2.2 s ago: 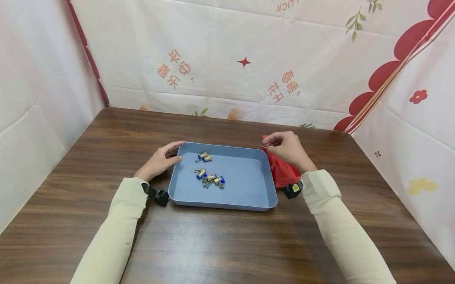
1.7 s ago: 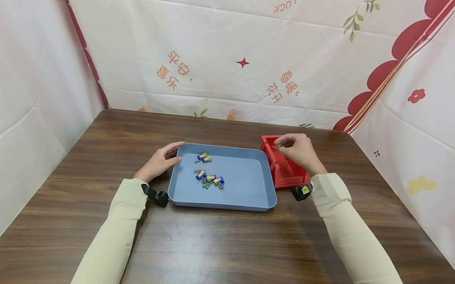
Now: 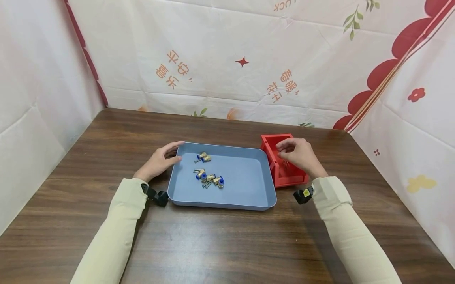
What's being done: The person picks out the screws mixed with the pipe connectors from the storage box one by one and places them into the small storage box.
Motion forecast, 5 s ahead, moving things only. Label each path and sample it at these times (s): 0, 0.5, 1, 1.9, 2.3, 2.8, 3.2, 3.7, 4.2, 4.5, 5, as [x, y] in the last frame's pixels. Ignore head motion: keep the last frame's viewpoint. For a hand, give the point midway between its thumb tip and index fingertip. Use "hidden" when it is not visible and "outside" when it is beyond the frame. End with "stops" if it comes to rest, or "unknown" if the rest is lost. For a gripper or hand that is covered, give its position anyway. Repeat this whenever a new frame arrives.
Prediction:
right hand: [285, 151] [279, 147] [269, 145] [247, 149] [238, 154] [227, 157] [221, 159] [210, 159] [203, 160] [201, 161] [203, 164]

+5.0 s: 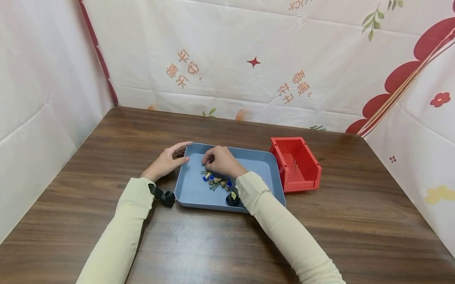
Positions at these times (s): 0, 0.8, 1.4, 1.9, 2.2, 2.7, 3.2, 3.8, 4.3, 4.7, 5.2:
thin metal screw: [205, 163] [205, 164] [206, 163] [209, 160] [216, 159] [229, 156] [243, 153] [266, 150] [278, 150] [284, 150] [289, 153]
right hand: [211, 166] [211, 167] [213, 165] [217, 161] [223, 159] [237, 156] [250, 153] [274, 150] [285, 150] [292, 150] [296, 152]

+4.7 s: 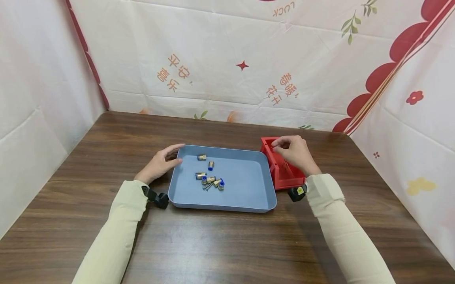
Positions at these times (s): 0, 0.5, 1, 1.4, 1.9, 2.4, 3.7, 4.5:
right hand: [281, 148] [285, 150] [284, 153] [283, 152] [280, 149] [269, 146] [239, 156] [223, 164]

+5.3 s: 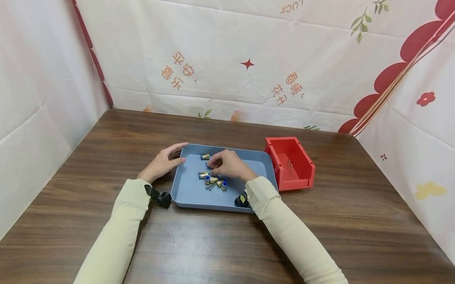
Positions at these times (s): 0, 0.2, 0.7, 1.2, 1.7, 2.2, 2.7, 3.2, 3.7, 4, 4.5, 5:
thin metal screw: [203, 173] [203, 173] [205, 172] [207, 169] [208, 167] [211, 163] [223, 159] [234, 154] [244, 151] [254, 147] [269, 145] [277, 145]
right hand: [216, 171] [213, 171] [214, 172] [218, 169] [217, 166] [221, 162] [232, 159] [244, 156] [254, 154] [265, 148] [280, 147] [289, 147]

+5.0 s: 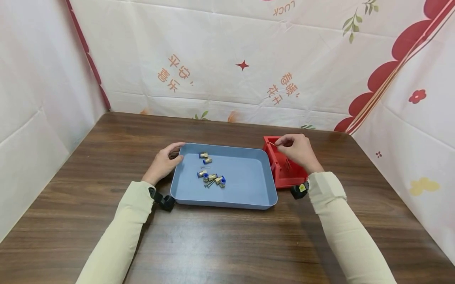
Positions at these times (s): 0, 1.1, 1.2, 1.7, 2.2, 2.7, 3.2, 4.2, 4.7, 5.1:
right hand: [285, 146] [289, 150] [289, 150] [286, 148] [279, 145] [265, 143] [247, 149] [225, 158] [217, 162] [215, 164]

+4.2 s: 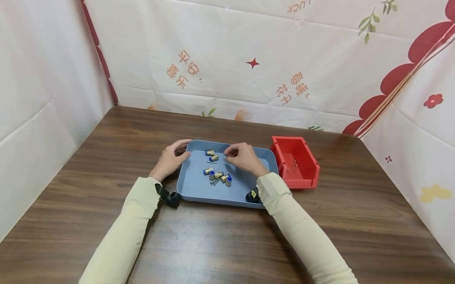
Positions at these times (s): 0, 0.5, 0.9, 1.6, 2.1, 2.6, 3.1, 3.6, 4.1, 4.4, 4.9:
thin metal screw: [213, 163] [213, 163] [213, 163] [212, 164] [213, 164] [214, 164] [215, 157] [224, 154] [232, 151] [239, 149] [250, 147]
right hand: [232, 157] [224, 161] [222, 163] [223, 164] [223, 164] [224, 163] [226, 157] [235, 154] [243, 150] [251, 148] [261, 146]

